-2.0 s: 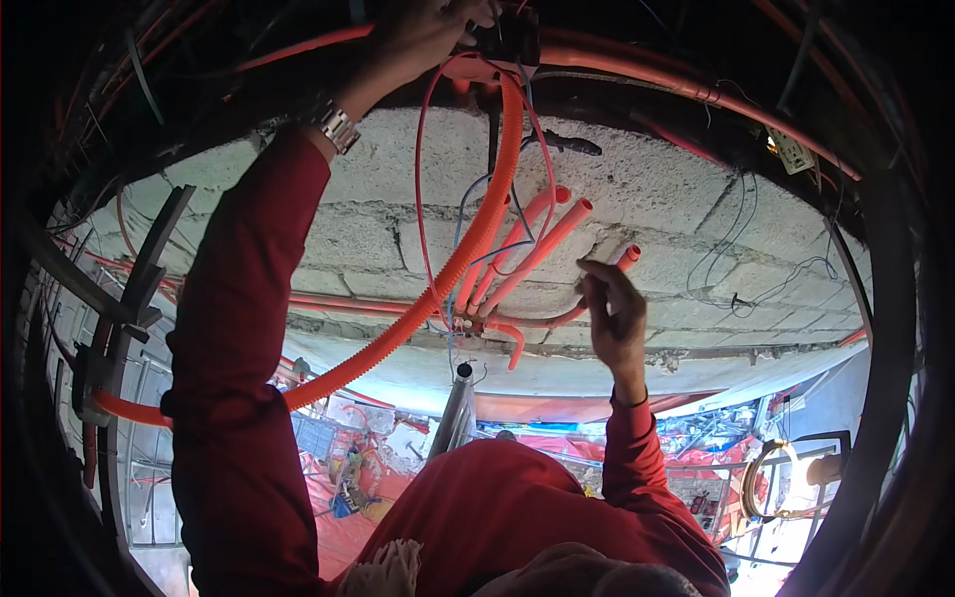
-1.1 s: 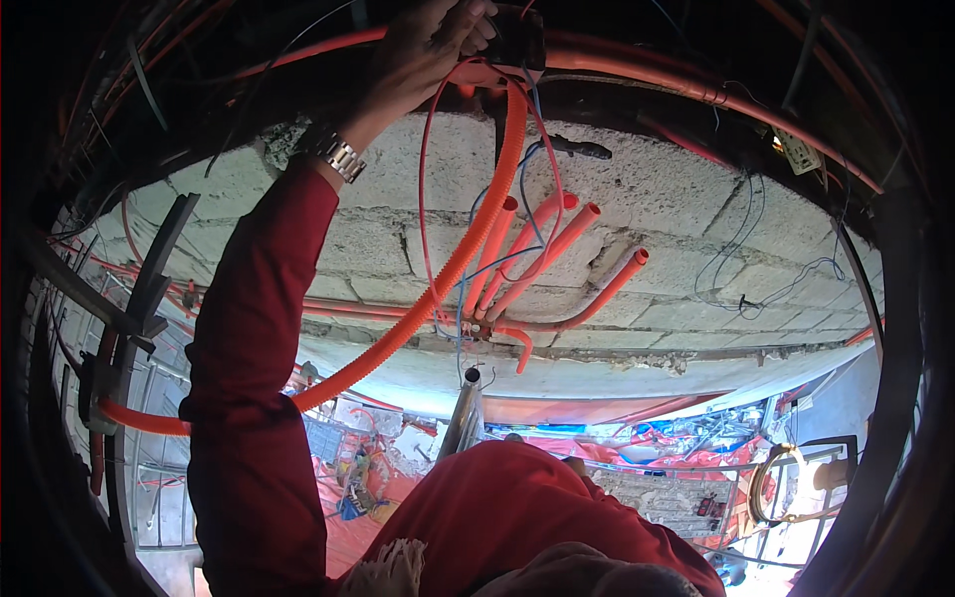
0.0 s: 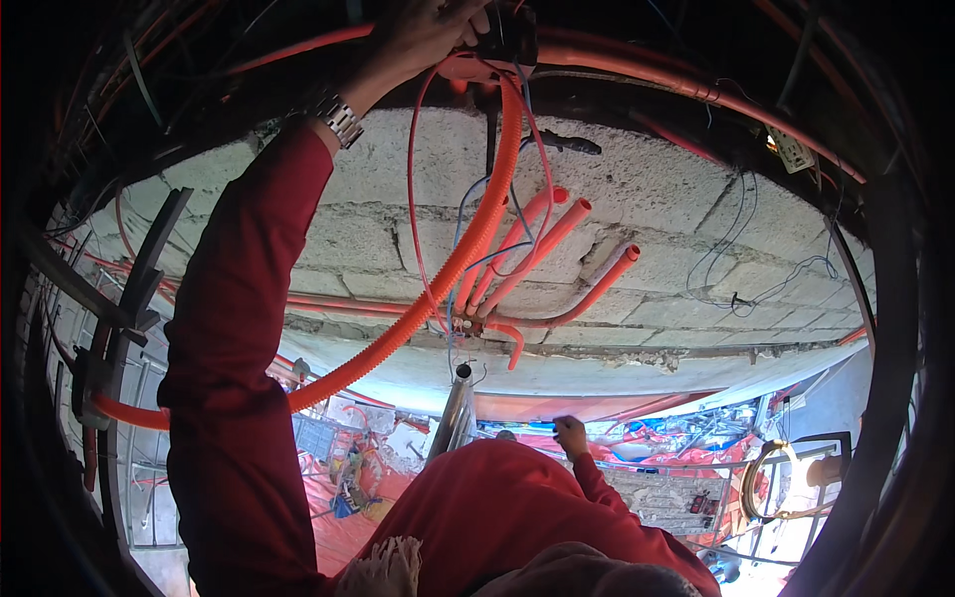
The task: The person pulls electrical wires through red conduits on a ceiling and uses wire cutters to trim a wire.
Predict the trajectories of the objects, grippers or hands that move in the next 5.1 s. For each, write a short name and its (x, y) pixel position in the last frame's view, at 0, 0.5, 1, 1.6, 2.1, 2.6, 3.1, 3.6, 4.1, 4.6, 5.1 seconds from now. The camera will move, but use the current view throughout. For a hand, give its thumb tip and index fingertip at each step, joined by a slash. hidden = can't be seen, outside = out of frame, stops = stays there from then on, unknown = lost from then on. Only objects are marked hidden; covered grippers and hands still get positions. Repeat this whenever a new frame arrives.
long blue wire: (654, 10) (651, 9) hidden hidden hidden hidden (638, 0) outside (640, 8) (675, 16) (658, 18)
long red wire: (410, 179) (393, 182) (393, 179) (421, 186) (450, 193) (431, 190) (423, 176) (417, 169) (411, 176) stops
left hand: outside/(487, 4) outside outside outside/(491, 1) outside/(496, 1) outside/(485, 6) outside outside outside outside outside
right hand: (556, 421)/(553, 421) (540, 370)/(535, 364) (450, 449)/(403, 435) (383, 493)/(323, 476) (417, 486)/(370, 453) (554, 388)/(540, 370) (571, 364)/(566, 363) (602, 34)/(595, 16) outside outside (558, 3)/outside

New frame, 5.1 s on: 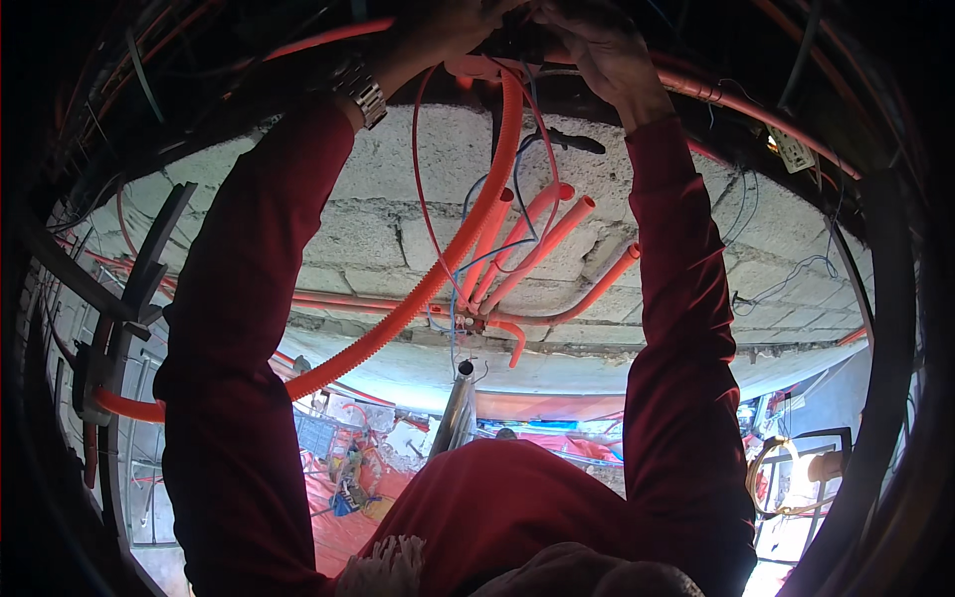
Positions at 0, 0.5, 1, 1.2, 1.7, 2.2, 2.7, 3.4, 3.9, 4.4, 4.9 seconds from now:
long blue wire: (664, 18) (677, 18) (662, 0) outside outside outside outside outside outside outside outside
left hand: outside outside outside (465, 9)/outside (501, 17)/outside (468, 10)/(461, 6) (460, 12)/(460, 5) (458, 13)/(458, 6) (458, 14)/(458, 6) (453, 12)/(452, 6) (453, 10)/outside
right hand: (565, 1)/outside (524, 13)/(525, 6) (558, 4)/outside (572, 4)/outside (575, 9)/(565, 3) (580, 12)/(573, 6) stops

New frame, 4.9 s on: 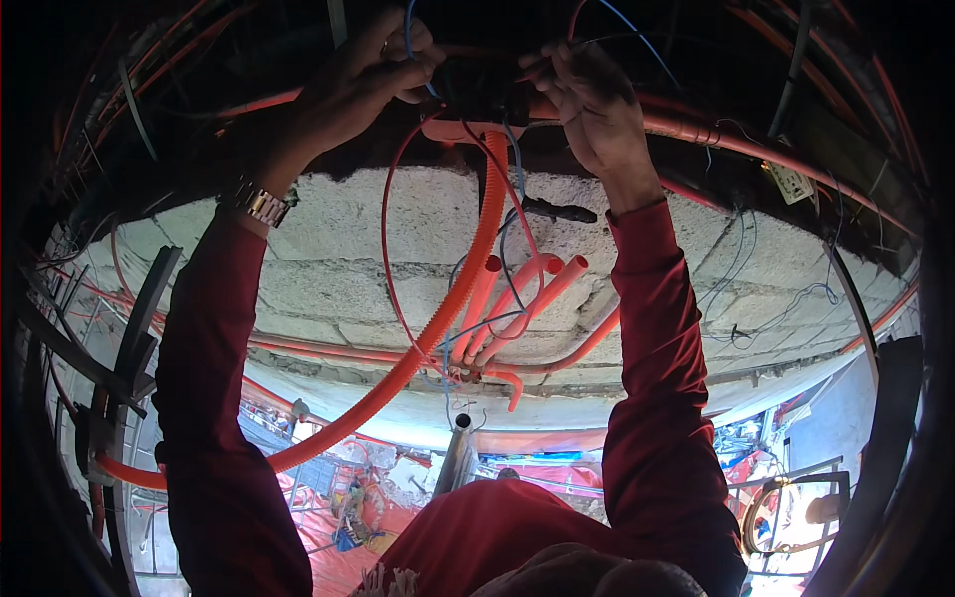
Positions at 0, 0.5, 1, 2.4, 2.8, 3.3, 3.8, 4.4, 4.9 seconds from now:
long blue wire: (615, 12) (636, 14) (640, 17) (610, 19) (623, 6) (614, 13) (607, 17) (633, 20) hidden
short red wire: (576, 15) (576, 16) (576, 18) (549, 22) (555, 12) (560, 15) (565, 15) stops
green wire: hidden hidden (483, 82) (501, 93) (495, 88) (483, 76) (468, 55) (460, 64) (457, 51)
left hand: (426, 63)/(431, 46) (459, 62)/(450, 48) (457, 64)/(461, 43) (424, 60)/(442, 49) (451, 90)/(454, 77) (449, 96)/(450, 82) (477, 80)/(467, 72) (430, 21)/(446, 29) (430, 9)/(426, 26)
right hand: (568, 61)/(558, 57) (566, 60)/(557, 51) (568, 60)/(555, 55) (539, 57)/(526, 62) (551, 40)/(533, 56) (547, 48)/(535, 55) (542, 63)/(533, 58) (545, 64)/(534, 56) (548, 66)/(541, 56)

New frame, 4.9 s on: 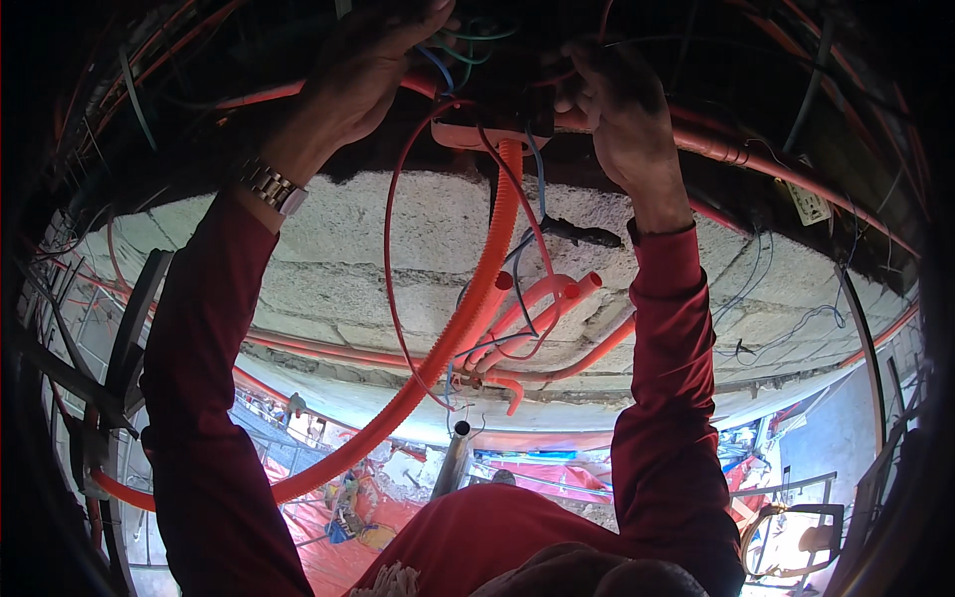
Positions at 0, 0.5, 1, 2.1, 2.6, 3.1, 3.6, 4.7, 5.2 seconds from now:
long blue wire: hidden hidden hidden (786, 114) (761, 176) (834, 169) (792, 167) (757, 187) (724, 206)
long red wire: (386, 246) (386, 246) (386, 246) (395, 283) (417, 268) (313, 80) (363, 214) (304, 253) (369, 255)
short red wire: (606, 15) outside outside (579, 14) (591, 21) (591, 17) (584, 16) (595, 26) (605, 28)
green wire: (475, 45) (472, 50) (475, 49) (480, 65) (498, 66) (514, 37) (516, 47) (500, 69) (482, 71)
black wire: hidden hidden hidden hidden hidden hidden hidden (539, 108) (636, 296)
left hand: outside/(440, 16) (456, 1)/(451, 20) (478, 35)/(469, 39) (428, 82)/(445, 26) (463, 120)/(475, 56) (511, 40)/(460, 36) (496, 51)/(459, 46) (477, 65)/(454, 61) (503, 110)/(486, 92)
right hand: (577, 68)/(569, 56) (587, 62)/(575, 47) (582, 53)/(577, 48) (570, 51)/(563, 50) (579, 55)/(564, 41) (581, 52)/(574, 50) (570, 48)/(560, 48) (607, 64)/(596, 52) (589, 63)/(578, 49)

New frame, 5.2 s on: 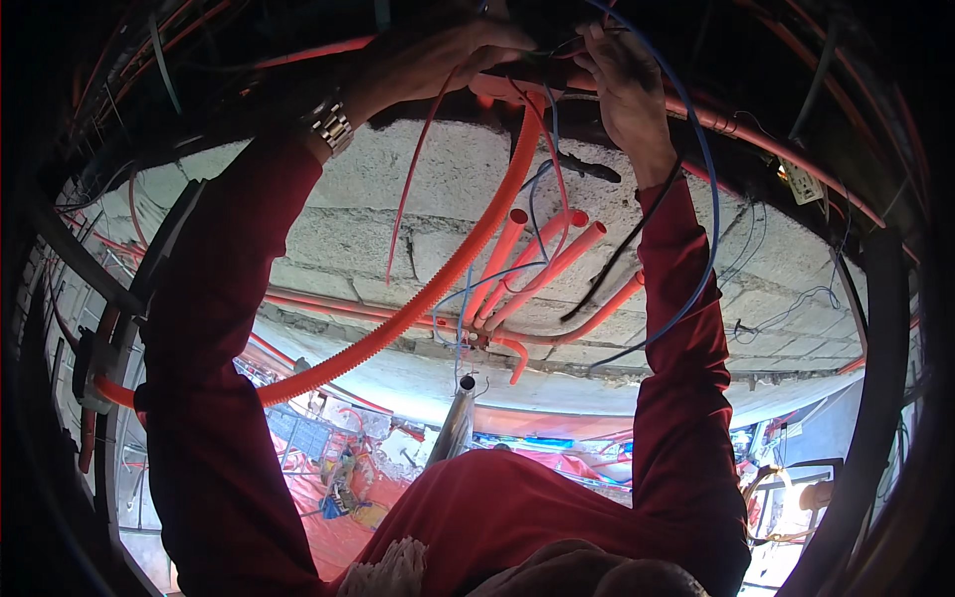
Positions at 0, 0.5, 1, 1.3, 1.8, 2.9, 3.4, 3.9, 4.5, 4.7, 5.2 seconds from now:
long blue wire: (704, 146) (715, 141) (683, 138) (685, 143) (686, 140) (710, 148) (685, 153) (710, 157) (669, 153) (711, 167) (669, 148)
long red wire: (415, 157) (449, 156) (382, 162) (374, 167) (419, 149) (415, 168) (481, 184) (416, 187) (412, 189) (424, 189) (418, 196)
short red wire: (609, 10) (605, 9) (606, 20) (599, 24) (534, 36) hidden hidden hidden hidden hidden hidden
green wire: (510, 37) (496, 38) (483, 39) (474, 37) hidden hidden hidden hidden hidden hidden hidden
black wire: (634, 231) (634, 181) hidden hidden hidden hidden hidden (337, 154) (336, 150) (352, 146) (363, 153)
left hand: (526, 64)/(512, 53) (506, 47)/(494, 44) (503, 58)/(504, 41) (487, 64)/(493, 44) (503, 49)/(503, 39) (518, 35)/(487, 29) (507, 57)/(479, 58) (509, 58)/(504, 53) (488, 72)/(494, 63) (493, 70)/(499, 62) (504, 74)/(509, 60)
right hand: (595, 37)/(587, 27) (600, 34)/(585, 30) (573, 62)/(590, 41) (568, 75)/(595, 66) (548, 20)/(545, 18) (524, 24)/(526, 1) (564, 85)/(532, 55) (519, 46)/(524, 20) (534, 54)/(525, 42) (556, 48)/(535, 34) (563, 27)/(558, 24)

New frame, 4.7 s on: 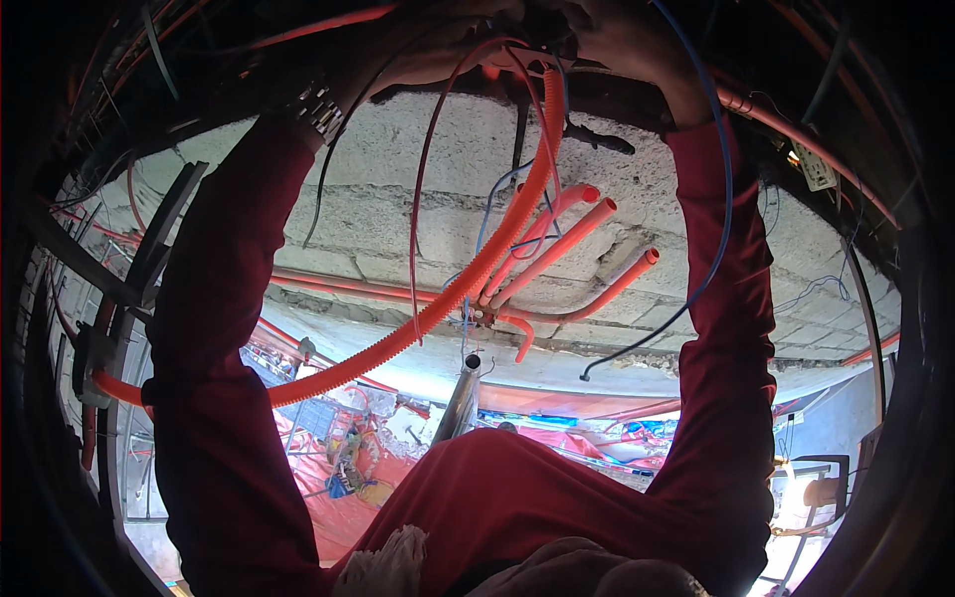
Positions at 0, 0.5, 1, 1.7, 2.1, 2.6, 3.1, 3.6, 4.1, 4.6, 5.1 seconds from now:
long blue wire: (724, 142) (680, 120) (692, 129) (683, 126) (697, 130) (655, 119) (728, 126) (733, 116) (690, 95) (706, 90) (730, 115)
long red wire: (421, 164) (415, 172) (419, 171) (411, 173) (411, 169) (409, 165) (451, 162) (432, 147) (434, 148) (463, 145) (444, 146)
black wire: (343, 122) (355, 129) (321, 131) (311, 135) (314, 132) (318, 119) (433, 69) (497, 99) (559, 136) (612, 185) hidden
left hand: (491, 39)/(497, 31) (503, 42)/(508, 28) (497, 42)/(502, 30) (488, 44)/(493, 32) (505, 47)/(513, 45) (530, 62)/(534, 63) (501, 72)/(517, 47) (489, 74)/(510, 37) (517, 67)/(559, 28) (510, 65)/(554, 29) (518, 72)/(549, 32)
right hand: (557, 15)/(535, 2) outside (560, 13)/(569, 6) (548, 33)/(533, 25) (544, 39)/(539, 39) (594, 47)/(587, 25) outside outside (598, 16)/(584, 9) (618, 22)/(602, 11) (634, 27)/(621, 12)

